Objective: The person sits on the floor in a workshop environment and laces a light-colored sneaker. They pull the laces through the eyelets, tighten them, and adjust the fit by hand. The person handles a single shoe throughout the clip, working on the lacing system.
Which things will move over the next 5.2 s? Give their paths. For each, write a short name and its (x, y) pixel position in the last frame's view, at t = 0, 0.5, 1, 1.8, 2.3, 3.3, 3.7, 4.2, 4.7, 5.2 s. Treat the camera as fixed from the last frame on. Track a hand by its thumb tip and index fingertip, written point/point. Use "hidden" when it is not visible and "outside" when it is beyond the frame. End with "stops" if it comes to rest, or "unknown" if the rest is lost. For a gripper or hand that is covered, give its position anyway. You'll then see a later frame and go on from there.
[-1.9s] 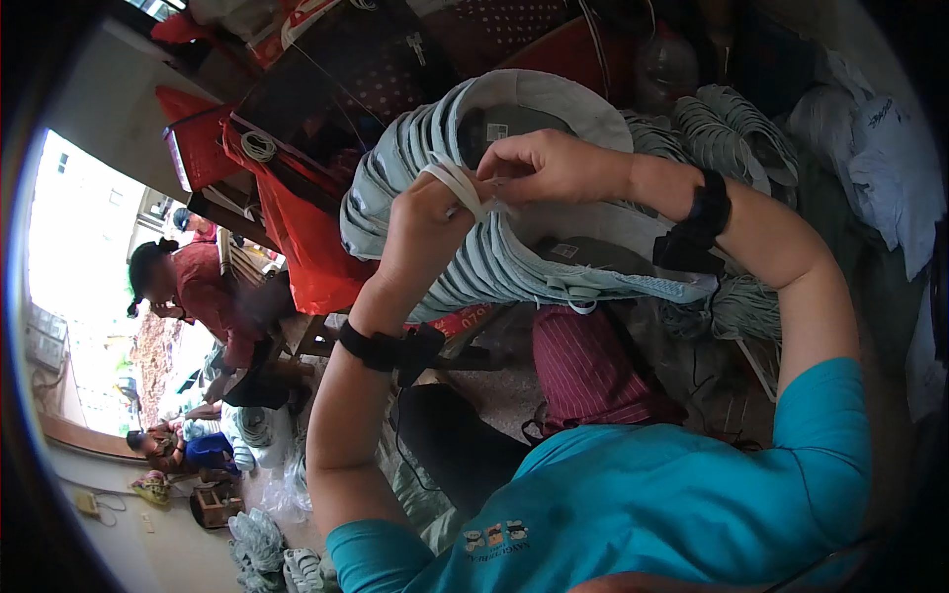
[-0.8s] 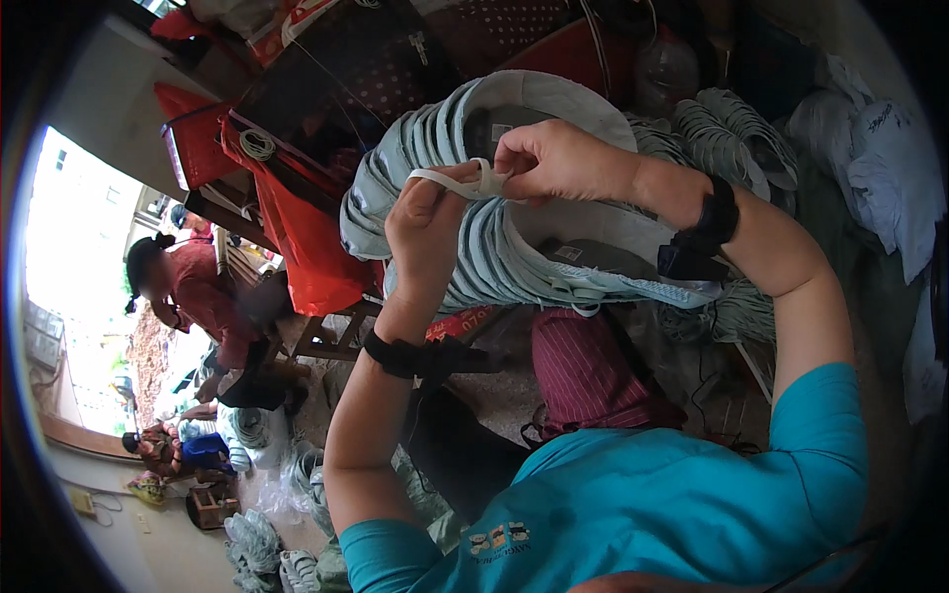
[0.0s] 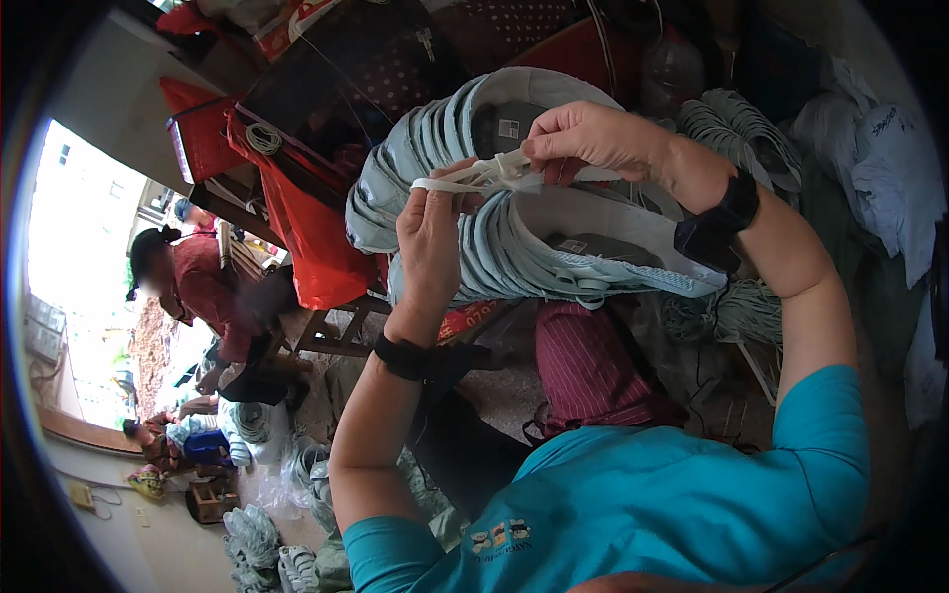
tied bundle of pale blue shoe uppers: (500, 200) (494, 199) (499, 196) (507, 203) (514, 192) (510, 200) (504, 195) (507, 190) (505, 189) (554, 194)
white tying strap: (489, 173) (489, 157) (484, 174) (495, 120) (533, 131) (523, 175) (505, 156) (522, 171) (477, 190) (577, 284)
left hand: (438, 179)/(466, 163) (431, 180)/(456, 172) (434, 152)/(461, 144) (524, 173)/(508, 130) (501, 148)/(533, 161) (482, 170)/(497, 144) (482, 171)/(485, 168) (439, 252)/(430, 270) (460, 295)/(502, 297) (465, 305)/(469, 270)
right hand: (525, 145)/(531, 162) (545, 94)/(563, 119) (502, 153)/(476, 140) outside (517, 71)/(503, 48) (501, 155)/(490, 157) (500, 151)/(502, 139) (595, 136)/(592, 128) (493, 184)/(507, 171) (589, 264)/(604, 250)

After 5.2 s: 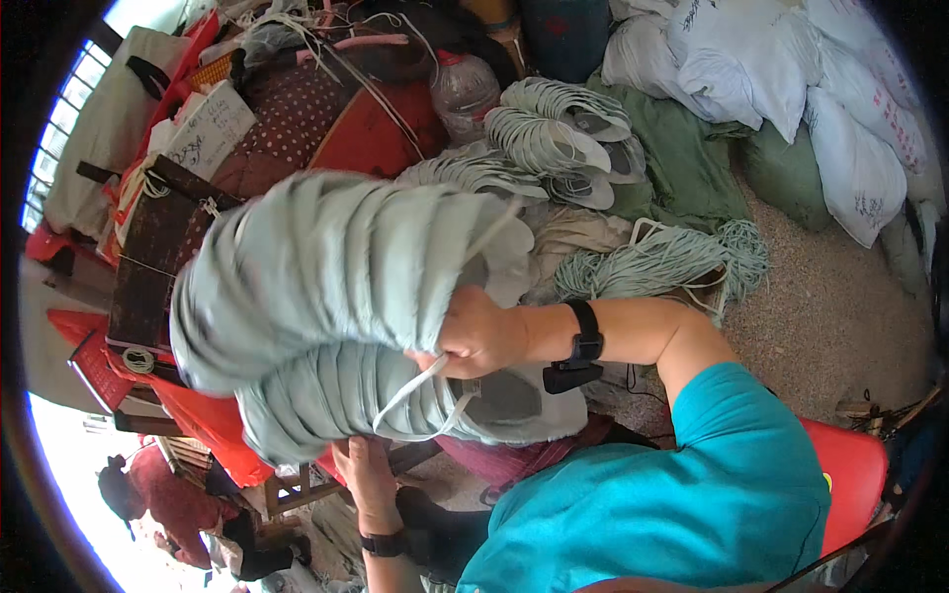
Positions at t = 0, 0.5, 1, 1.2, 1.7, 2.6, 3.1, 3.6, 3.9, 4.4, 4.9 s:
tied bundle of pale blue shoe uppers: (363, 311) (496, 84) (503, 137) stops
white tying strap: (415, 388) (464, 64) hidden hidden hidden hidden hidden hidden hidden hidden hidden
left hand: (347, 441)/(344, 402) (382, 435)/(392, 360) (355, 559)/(362, 536) (377, 576)/(378, 562) outside outside outside outside outside outside outside
right hand: (418, 363)/(423, 346) (503, 53)/(519, 53) (549, 215)/(551, 210) (487, 268)/(484, 267) (400, 400)/(394, 399) outside outside outside (576, 591)/(563, 581) outside outside

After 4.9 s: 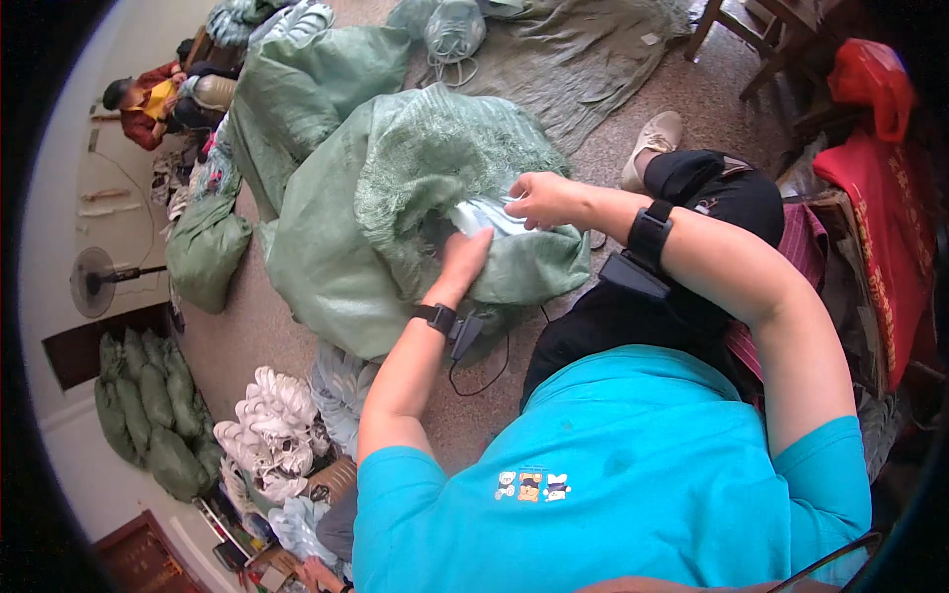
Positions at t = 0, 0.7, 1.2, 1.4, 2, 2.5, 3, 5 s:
green woven sack: (400, 215) (400, 215) (440, 196) (437, 213) (446, 187) (389, 210) stops
bundle of nested pale blue shoe uppers: (486, 218) (598, 83) (629, 117) (629, 117) (588, 122) (644, 94) (602, 111) (555, 159)
left hand: (488, 229)/(484, 229) (545, 4)/(584, 31) (518, 245)/(505, 227) (386, 154)/(376, 156) (574, 172)/(554, 186) (576, 123)/(579, 137) (572, 157)/(590, 159) (543, 180)/(541, 180)
right hand: (509, 213)/(515, 203) (617, 137)/(642, 109) (627, 171)/(627, 164) (628, 195)/(630, 188) (646, 216)/(647, 209) (618, 185)/(635, 133) (596, 180)/(610, 122) (592, 141)/(587, 138)

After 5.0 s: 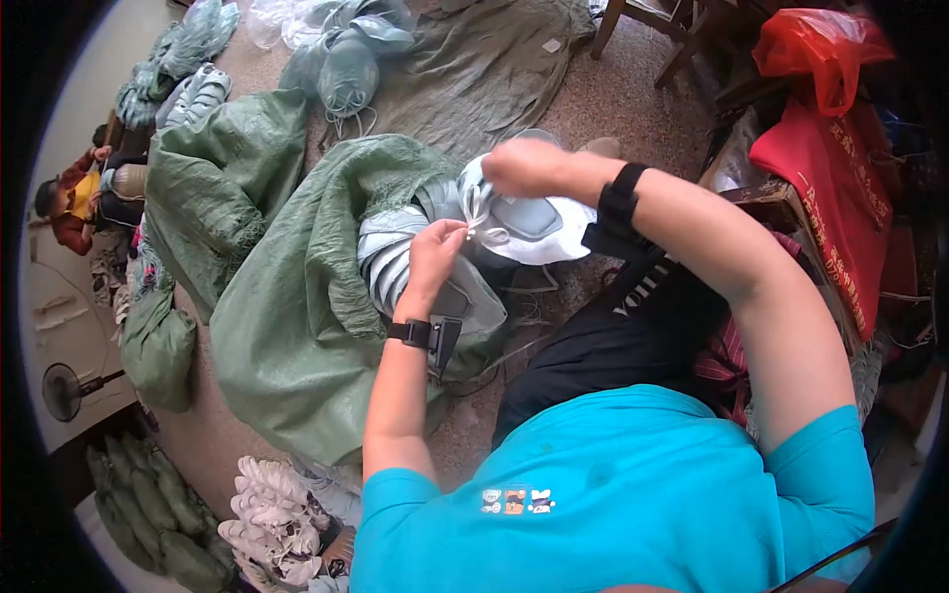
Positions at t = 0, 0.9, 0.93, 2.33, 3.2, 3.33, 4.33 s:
bundle of nested pale blue shoe uppers: (467, 237) (453, 277) (456, 279) (560, 171) (469, 254) (472, 257) (579, 254)
left hand: (464, 231)/(462, 229) (458, 227)/(462, 227) (454, 223)/(460, 226) (562, 61)/(602, 62) (438, 226)/(455, 228) (451, 237)/(469, 242) (459, 374)/(475, 352)
right hand: (509, 181)/(502, 177) (365, 186)/(385, 201) (367, 189)/(384, 206) (637, 102)/(649, 90) (580, 133)/(572, 126) (582, 143)/(574, 139) (552, 246)/(555, 242)

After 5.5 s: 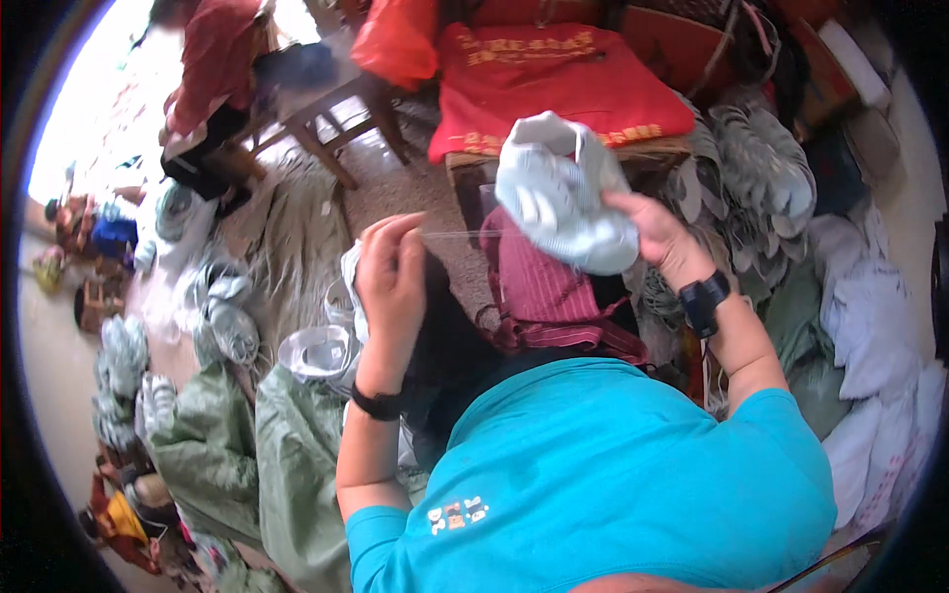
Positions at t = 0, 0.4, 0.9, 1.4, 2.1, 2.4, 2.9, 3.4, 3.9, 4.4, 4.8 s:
single pale blue sneaker upper: (564, 193) (567, 188) (404, 156) (367, 188) (445, 168) (518, 177) (547, 204) (562, 236) (567, 234) (553, 239) (552, 238)
maroon striped apron: (549, 296) (549, 296) (552, 272) (623, 229) (555, 288) (564, 309) (584, 335) stops
left hand: (412, 235)/(415, 220) (507, 152)/(528, 158) (390, 163)/(416, 149) (354, 196)/(375, 179) (414, 171)/(435, 157) (467, 161)/(492, 146) (476, 172)/(498, 175) (556, 208)/(530, 173) (574, 224)/(545, 179) (558, 259)/(502, 204) (553, 256)/(504, 204)
right hand: (604, 192)/(579, 189) (606, 174)/(573, 174) (553, 204)/(590, 175) (755, 129)/(744, 121) (558, 285)/(555, 262) (590, 341)/(590, 336) (569, 144)/(578, 131) (584, 193)/(591, 170) (593, 170)/(574, 172) (699, 302)/(697, 305) (692, 303)/(696, 301)

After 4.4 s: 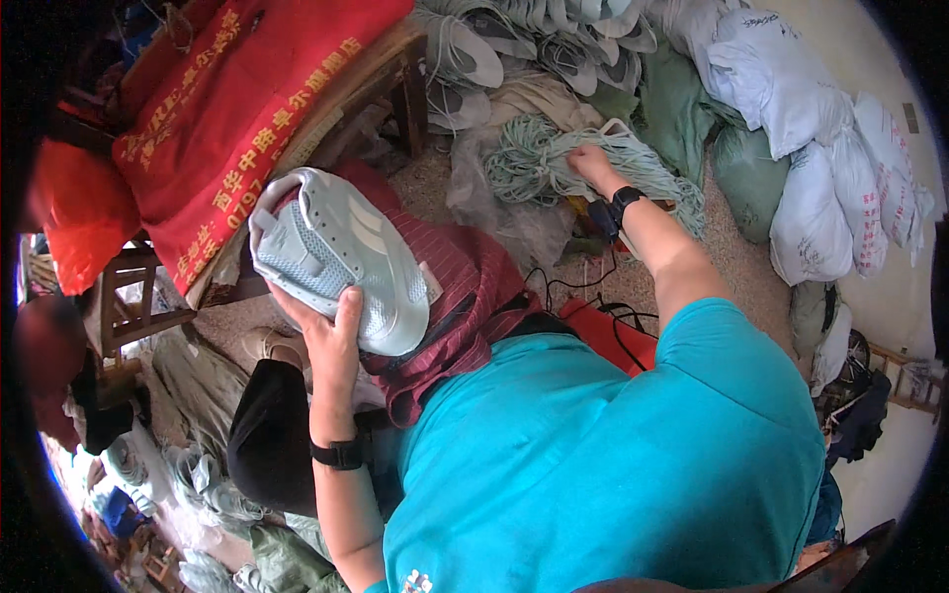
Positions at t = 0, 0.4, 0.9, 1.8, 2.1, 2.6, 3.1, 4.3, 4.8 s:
pale blue shoelace: hidden (568, 153) (463, 240) (377, 309) (377, 318) (354, 265) (360, 270) (356, 278) (340, 274)
left hand: (354, 289)/(271, 270) (346, 292)/(271, 272) (425, 334)/(352, 238) (383, 317)/(397, 318) (372, 326)/(392, 332) (368, 298)/(342, 277) (371, 298)/(347, 275) (377, 297)/(348, 279) (371, 292)/(337, 275)
right hand: (563, 155)/(565, 158) (557, 160)/(560, 155) (437, 267)/(425, 271) (385, 297)/(334, 296) (388, 315)/(379, 307) (377, 255)/(370, 251) (369, 265)/(370, 263) (367, 275)/(366, 261) (349, 274)/(347, 262)

